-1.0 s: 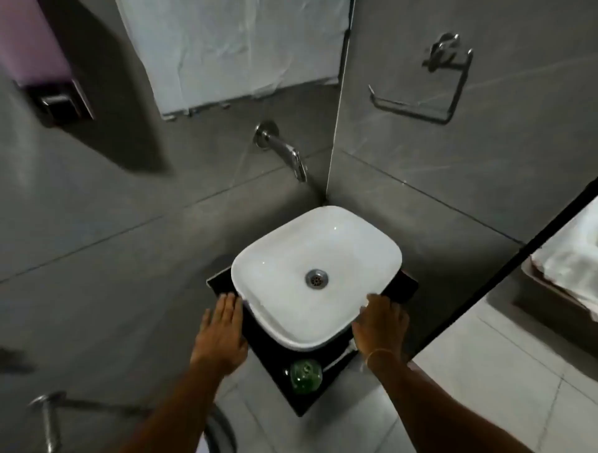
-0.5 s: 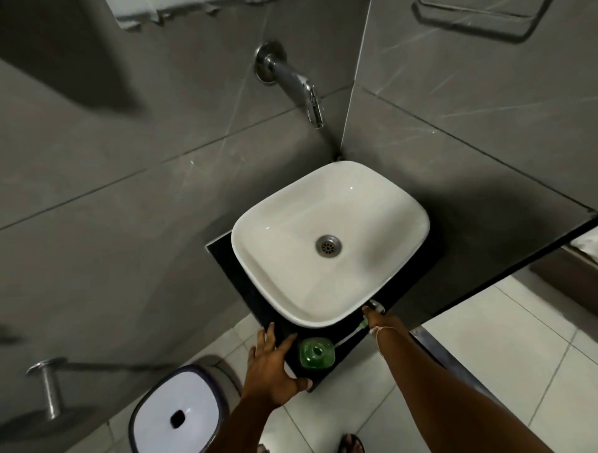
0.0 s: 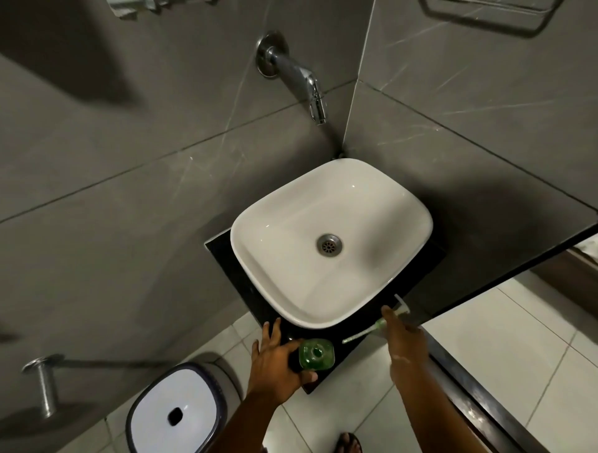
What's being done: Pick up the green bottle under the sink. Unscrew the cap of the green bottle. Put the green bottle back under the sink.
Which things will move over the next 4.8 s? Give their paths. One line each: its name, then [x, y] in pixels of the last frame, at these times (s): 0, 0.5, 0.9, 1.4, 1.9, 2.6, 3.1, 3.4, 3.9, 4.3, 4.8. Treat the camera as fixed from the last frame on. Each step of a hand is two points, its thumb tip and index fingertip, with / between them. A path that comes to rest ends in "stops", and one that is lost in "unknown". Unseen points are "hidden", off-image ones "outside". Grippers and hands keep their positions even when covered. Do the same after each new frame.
white pump cap with dip tube: [381, 322] [344, 332] [317, 350] stops
right hand: [382, 306]/[380, 327] [336, 334]/[356, 343] [309, 358]/[323, 349] [304, 356]/[324, 355] [298, 352]/[326, 350] [302, 360]/[321, 349] [294, 353]/[323, 347] [295, 354]/[325, 346] [300, 358]/[318, 341] [303, 361]/[318, 340] [308, 359]/[316, 339]

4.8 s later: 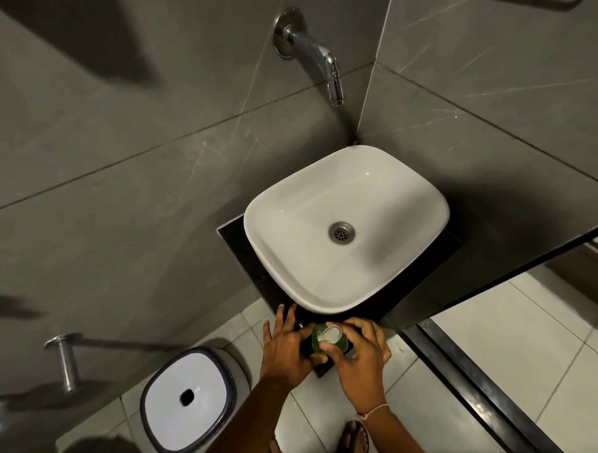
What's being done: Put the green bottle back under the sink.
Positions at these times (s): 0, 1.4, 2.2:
left hand: [324, 357]/[314, 322] [325, 356]/[315, 322] [311, 359]/[297, 316]
right hand: [320, 342]/[329, 324] [334, 329]/[333, 314] [360, 311]/[351, 302]

